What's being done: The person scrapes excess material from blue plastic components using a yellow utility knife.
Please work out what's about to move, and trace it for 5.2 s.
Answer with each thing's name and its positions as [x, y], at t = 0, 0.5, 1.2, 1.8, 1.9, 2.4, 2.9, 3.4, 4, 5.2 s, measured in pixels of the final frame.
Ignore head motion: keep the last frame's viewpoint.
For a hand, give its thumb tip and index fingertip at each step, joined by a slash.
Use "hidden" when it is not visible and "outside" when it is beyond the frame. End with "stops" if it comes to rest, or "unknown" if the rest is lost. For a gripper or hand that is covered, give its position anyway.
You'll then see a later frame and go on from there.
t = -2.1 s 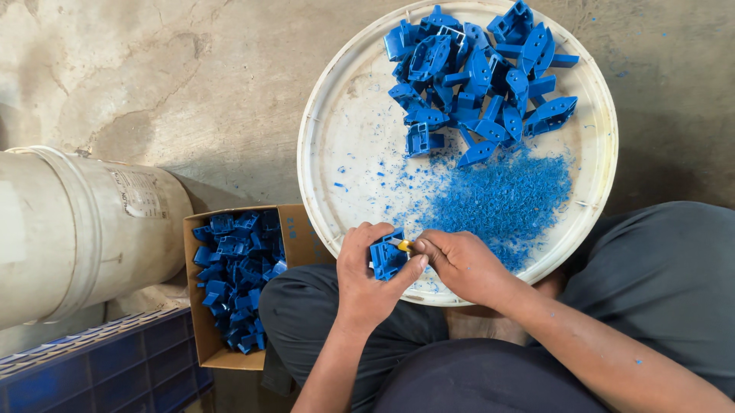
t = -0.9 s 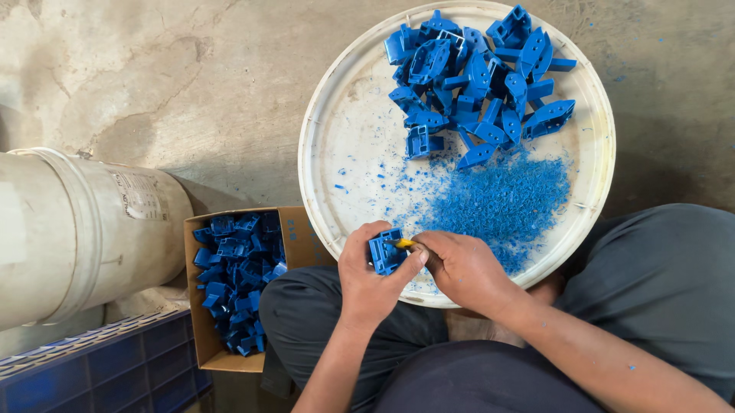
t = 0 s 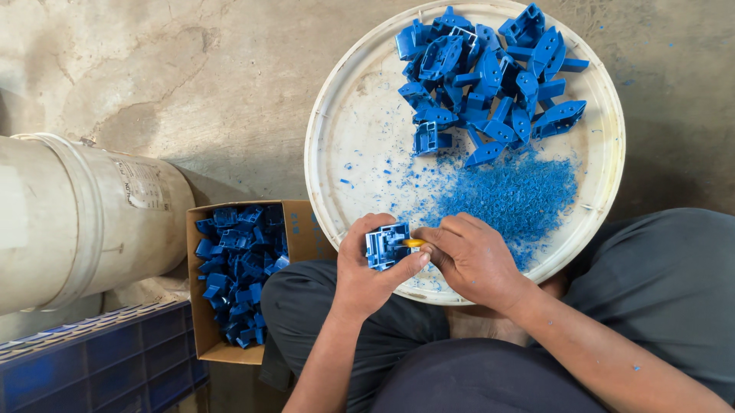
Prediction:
yellow utility knife: [416, 243] [412, 249] [414, 253] [411, 254] [411, 255] [412, 250] [411, 260] [430, 249] [425, 251] [443, 228]
blue plastic component: [387, 247] [390, 251] [388, 249] [389, 251] [389, 252] [390, 249] [390, 252] [383, 256] [396, 249] [409, 236]
left hand: [423, 260]/[395, 228] [421, 262]/[398, 230] [411, 271]/[404, 235] [417, 268]/[402, 233] [417, 267]/[400, 233] [420, 267]/[400, 232] [417, 277]/[403, 238] [415, 284]/[394, 237] [391, 275]/[374, 233] [327, 272]/[339, 273]
right hand: [424, 254]/[416, 233] [424, 251]/[421, 248] [420, 264]/[415, 241] [422, 267]/[416, 242] [423, 266]/[417, 241] [421, 257]/[416, 246] [420, 267]/[419, 255] [436, 250]/[430, 249] [411, 269]/[406, 233] [425, 249]/[425, 215]

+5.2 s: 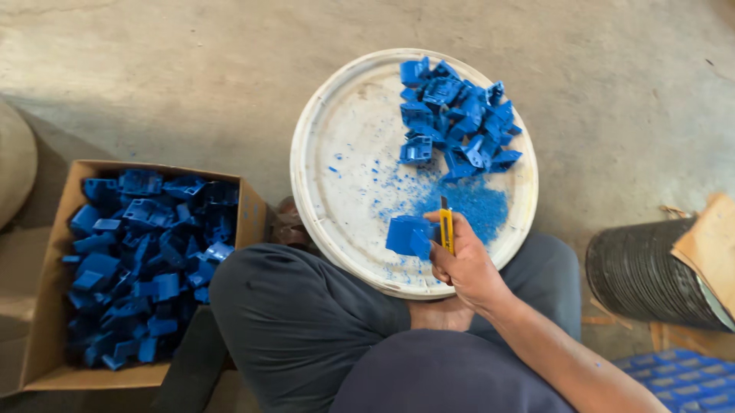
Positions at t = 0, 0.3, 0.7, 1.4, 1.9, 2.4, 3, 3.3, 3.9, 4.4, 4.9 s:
yellow utility knife: [447, 228] [436, 229] [434, 235] [439, 230] [460, 217] [432, 220] [411, 142] [420, 223] [410, 245] [417, 256] [412, 259]
blue plastic component: [410, 236] [404, 236] [405, 240] [411, 240] [289, 247] hidden hidden hidden hidden hidden hidden
blue plastic component: [416, 150] [416, 150] [416, 150] [416, 150] [416, 150] [416, 150] [406, 157] [392, 234] [394, 269] [397, 273] [399, 276]
left hand: [364, 254]/[367, 259] [387, 244]/[395, 261] [412, 260]/[402, 250] [412, 265]/[399, 245] [289, 263]/[277, 261] [332, 267]/[323, 261] [373, 251]/[361, 238] [390, 246]/[381, 227] [384, 247]/[389, 252] [388, 247]/[393, 263] [391, 250]/[394, 263]
right hand: [427, 247]/[427, 218] [417, 248]/[419, 221] [414, 251]/[416, 227] [418, 250]/[422, 225] [450, 233]/[441, 222] [424, 232]/[422, 220] [416, 151]/[425, 154] [410, 232]/[420, 233] [420, 253]/[402, 239] [403, 303]/[407, 255] [400, 312]/[424, 273]

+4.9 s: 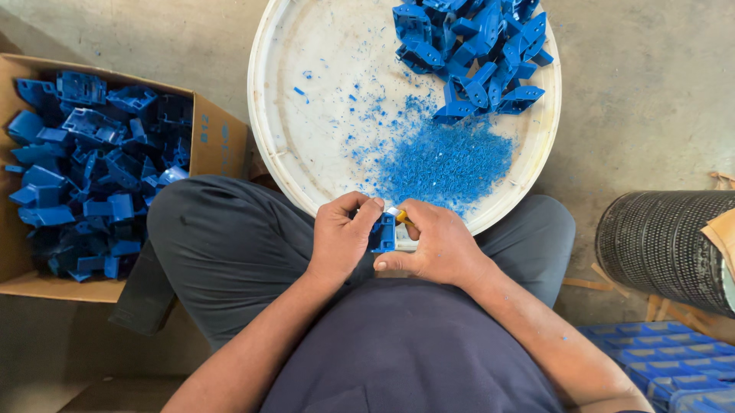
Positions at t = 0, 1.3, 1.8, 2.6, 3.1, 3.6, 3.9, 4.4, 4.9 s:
yellow utility knife: [401, 216] [417, 213] [409, 212] [406, 219] [412, 218] [415, 214] [417, 219] [403, 214] [402, 218]
blue plastic component: [382, 232] [381, 229] [383, 228] [383, 229] [378, 224] stops
left hand: [378, 202]/[381, 216] [375, 193]/[376, 206] [376, 192]/[376, 205] [381, 194]/[377, 209] [360, 189]/[365, 207] [358, 190]/[364, 208] [358, 188]/[364, 206] [356, 191]/[364, 210] [359, 191]/[364, 213]
right hand: [377, 271]/[411, 232] [388, 234]/[400, 211] [377, 247]/[412, 224] [378, 240]/[411, 228] [400, 224]/[408, 231] [388, 229]/[401, 213] [398, 219]/[408, 218] [377, 236]/[411, 220] [377, 237]/[410, 225]

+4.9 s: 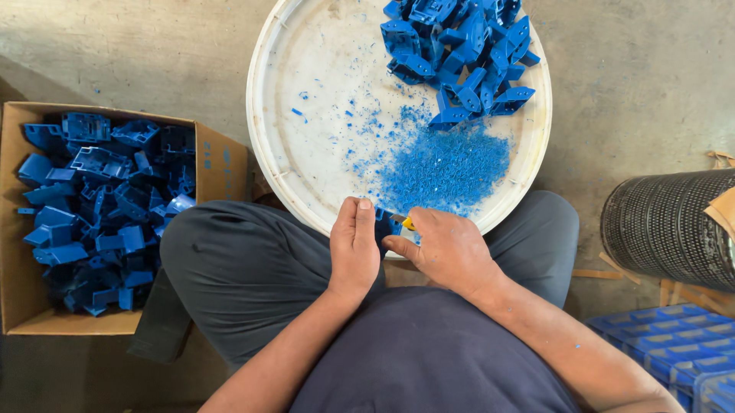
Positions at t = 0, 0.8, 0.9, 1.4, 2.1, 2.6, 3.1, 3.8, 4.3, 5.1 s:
yellow utility knife: [409, 224] [411, 211] [408, 212] [415, 226] [420, 228] [421, 237] [420, 242] [418, 224] [424, 222] [413, 225]
blue plastic component: [385, 227] [381, 218] [378, 211] [385, 212] [380, 227] [383, 238] [383, 229] [381, 225] [384, 230] [389, 237]
left hand: [365, 201]/[372, 222] [367, 203]/[373, 211] [366, 207]/[370, 208] [382, 224]/[379, 217] [385, 209]/[381, 208] [389, 207]/[389, 215] [383, 201]/[381, 213] [398, 212]/[385, 216] [384, 206]/[380, 216] [387, 206]/[382, 220]
right hand: [386, 244]/[418, 230] [412, 217]/[403, 205] [410, 220]/[401, 210] [388, 242]/[421, 237] [395, 249]/[416, 231] [392, 263]/[423, 239] [397, 259]/[422, 246] [403, 232]/[414, 238] [403, 248]/[411, 223] [387, 279]/[412, 231]

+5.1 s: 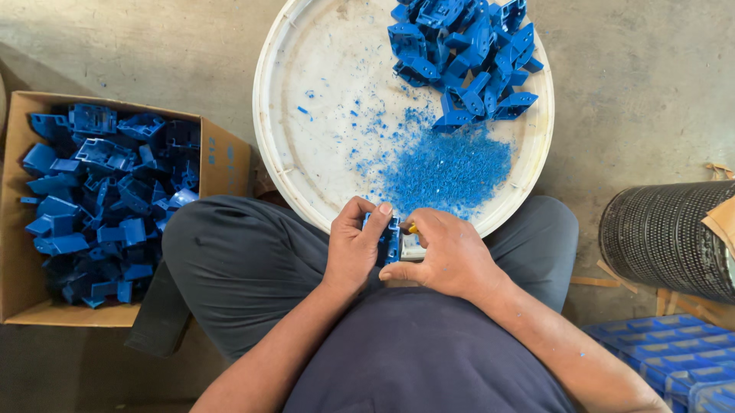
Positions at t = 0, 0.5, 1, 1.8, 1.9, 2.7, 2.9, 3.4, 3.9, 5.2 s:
yellow utility knife: [411, 227] [408, 232] [408, 238] [407, 234] [406, 237] [404, 234] [405, 236] [406, 241] [409, 245] [417, 236]
blue plastic component: [387, 239] [388, 243] [384, 238] [385, 238] [385, 239] [385, 237] [385, 237] [383, 233] [383, 227] [384, 215]
left hand: [386, 208]/[381, 222] [388, 207]/[383, 223] [386, 206]/[380, 222] [385, 205]/[379, 223] [385, 205]/[379, 223] [383, 202]/[378, 219] [384, 201]/[377, 220] [380, 198]/[374, 216] [373, 189]/[370, 209] [357, 203]/[369, 203]
right hand: [383, 280]/[410, 234] [382, 285]/[409, 234] [380, 279]/[407, 239] [379, 278]/[406, 239] [379, 278]/[406, 237] [379, 284]/[405, 236] [378, 280]/[406, 237] [378, 273]/[412, 245] [378, 268]/[417, 252] [390, 239]/[418, 247]

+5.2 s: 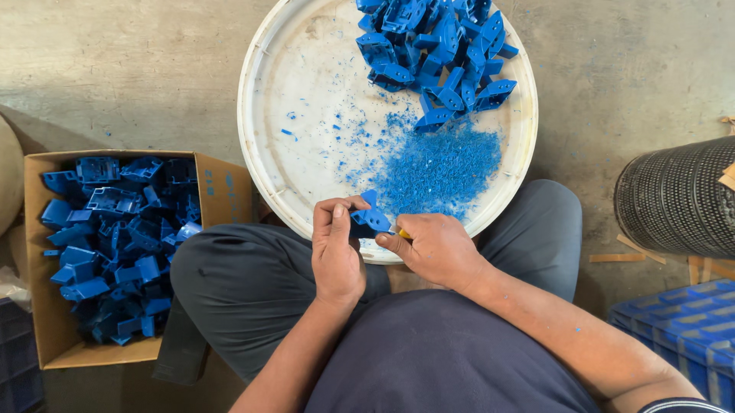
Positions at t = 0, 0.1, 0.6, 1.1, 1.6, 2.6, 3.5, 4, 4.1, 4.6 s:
yellow utility knife: [404, 234] [403, 237] [384, 211] [383, 224] [397, 223] [391, 228] [394, 234] [401, 240] [401, 241] [394, 241]
blue plastic component: [366, 218] [366, 219] [368, 236] [366, 234] [358, 227] [361, 229] [362, 233] [367, 239] stops
left hand: [339, 210]/[350, 209] [337, 207]/[349, 208] [352, 202]/[359, 217] [351, 199]/[355, 218] [347, 196]/[345, 210] [352, 196]/[345, 220] [357, 196]/[349, 221] [369, 202]/[355, 224] [368, 202]/[355, 225] [362, 204]/[355, 222]
right hand: [377, 241]/[408, 244] [379, 243]/[409, 248] [385, 208]/[397, 205] [381, 225]/[393, 222] [376, 257]/[383, 220] [370, 253]/[394, 231] [369, 269]/[386, 233] [375, 274]/[399, 249] [374, 275]/[400, 252] [366, 277]/[392, 247]

